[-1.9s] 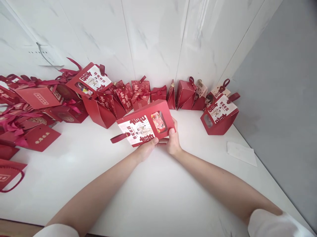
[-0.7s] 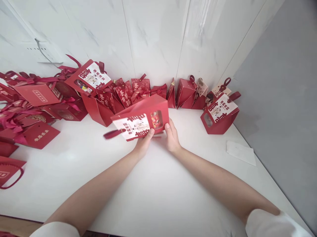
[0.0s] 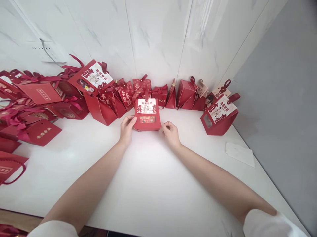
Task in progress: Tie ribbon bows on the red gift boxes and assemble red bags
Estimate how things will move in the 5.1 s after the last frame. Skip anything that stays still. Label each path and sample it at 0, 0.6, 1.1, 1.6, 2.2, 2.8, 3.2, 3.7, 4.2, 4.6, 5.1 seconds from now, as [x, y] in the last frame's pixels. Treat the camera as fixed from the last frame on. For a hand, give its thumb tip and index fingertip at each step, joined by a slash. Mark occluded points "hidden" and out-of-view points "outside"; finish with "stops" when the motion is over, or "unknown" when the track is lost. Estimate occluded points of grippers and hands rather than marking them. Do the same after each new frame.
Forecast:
red window gift box with white cartoon label: [147, 115] [151, 129] [150, 118] [153, 121] [156, 120] [151, 117] [151, 117] [154, 121] [153, 121] [152, 121] [147, 117]
left hand: [138, 119]/[137, 119] [144, 123]/[138, 118] [142, 123]/[138, 116] [145, 123]/[147, 119] [145, 123]/[149, 121] [140, 119]/[143, 121] [140, 119]/[141, 119] [149, 127]/[149, 115] [148, 125]/[152, 115] [146, 124]/[153, 119] [133, 120]/[147, 122]
right hand: [161, 122]/[163, 129] [163, 122]/[162, 119] [160, 128]/[162, 122] [163, 122]/[161, 121] [168, 119]/[165, 123] [162, 122]/[160, 121] [153, 134]/[152, 122] [162, 129]/[167, 119] [157, 128]/[157, 114] [159, 128]/[158, 115] [151, 135]/[155, 116]

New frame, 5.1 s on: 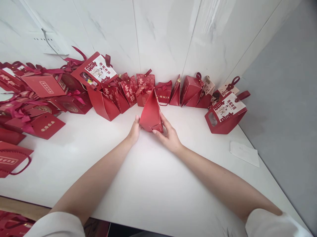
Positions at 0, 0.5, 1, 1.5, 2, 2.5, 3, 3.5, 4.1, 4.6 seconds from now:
red window gift box with white cartoon label: [151, 113] [160, 115] [162, 115] [154, 108] [153, 110] [163, 116] [158, 125] [158, 127] [158, 119] [145, 117]
left hand: [136, 115]/[150, 118] [154, 125]/[153, 115] [157, 126]/[157, 119] [149, 123]/[158, 119] [142, 115]/[147, 111] [153, 124]/[153, 113] [149, 122]/[152, 116] [154, 127]/[154, 120] [150, 135]/[150, 117] [140, 131]/[135, 121]
right hand: [155, 132]/[159, 112] [164, 123]/[160, 117] [164, 123]/[161, 117] [161, 126]/[163, 110] [160, 129]/[150, 126] [173, 121]/[180, 107] [172, 120]/[167, 118] [166, 121]/[170, 112] [162, 122]/[162, 114] [173, 119]/[170, 120]

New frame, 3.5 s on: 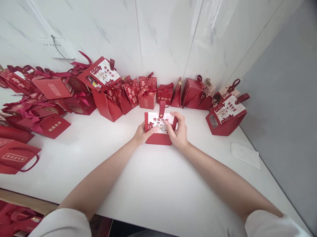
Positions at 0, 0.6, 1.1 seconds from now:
red window gift box with white cartoon label: [160, 128] [160, 120] [148, 118]
left hand: [156, 128]/[156, 121] [152, 136]/[152, 119] [142, 132]/[138, 122]
right hand: [167, 123]/[171, 113] [163, 123]/[164, 115] [174, 120]/[171, 121]

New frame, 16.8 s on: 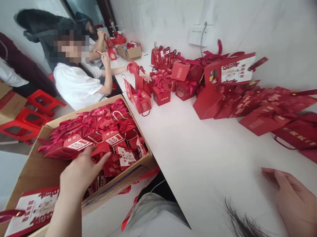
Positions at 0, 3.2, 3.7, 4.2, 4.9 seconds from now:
red window gift box with white cartoon label: hidden [274, 151] [281, 150] [291, 154] outside

